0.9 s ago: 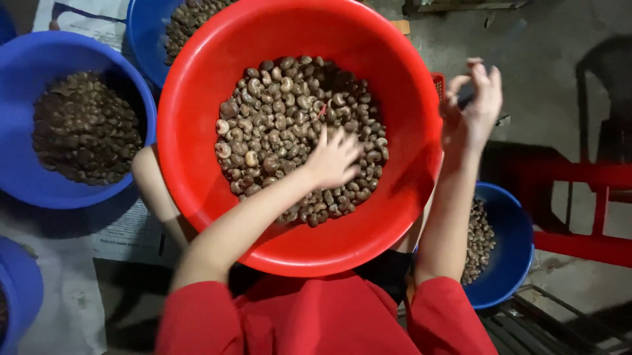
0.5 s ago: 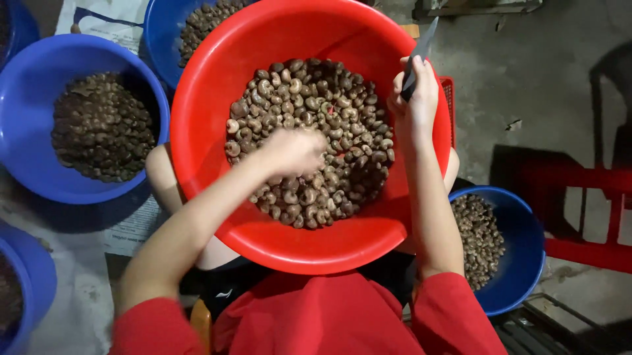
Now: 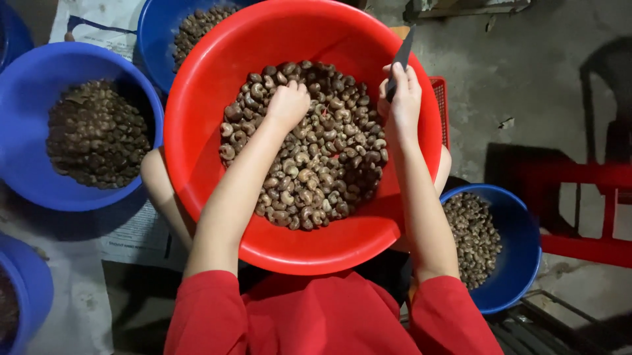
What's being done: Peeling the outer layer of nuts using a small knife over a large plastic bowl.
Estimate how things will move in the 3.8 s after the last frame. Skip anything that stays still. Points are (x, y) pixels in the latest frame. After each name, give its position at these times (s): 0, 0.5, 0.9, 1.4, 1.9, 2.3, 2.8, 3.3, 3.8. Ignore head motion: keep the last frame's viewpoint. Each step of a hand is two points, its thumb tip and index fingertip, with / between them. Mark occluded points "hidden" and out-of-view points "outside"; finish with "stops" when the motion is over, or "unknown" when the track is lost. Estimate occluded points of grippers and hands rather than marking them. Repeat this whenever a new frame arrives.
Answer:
small dark-bladed knife: (400, 63) (335, 91) (341, 93) (336, 97) (349, 92) (346, 92) (337, 91) (336, 92) (349, 90)
brown cashew nut: hidden (315, 103) (313, 99) (311, 102) (314, 111) (322, 107) (302, 97) (302, 97) (326, 114)
left hand: (299, 98)/(296, 96) (322, 113)/(317, 95) (315, 109)/(311, 92) (314, 115)/(306, 98) (320, 119)/(312, 103) (322, 120)/(321, 95) (304, 104)/(299, 90) (305, 103)/(304, 93) (332, 124)/(327, 109)
right hand: (402, 66)/(388, 71) (326, 107)/(329, 104) (341, 103)/(336, 101) (341, 104)/(341, 103) (350, 101)/(344, 107) (333, 110)/(334, 106) (344, 102)/(345, 98) (343, 104)/(339, 104) (335, 112)/(339, 107)

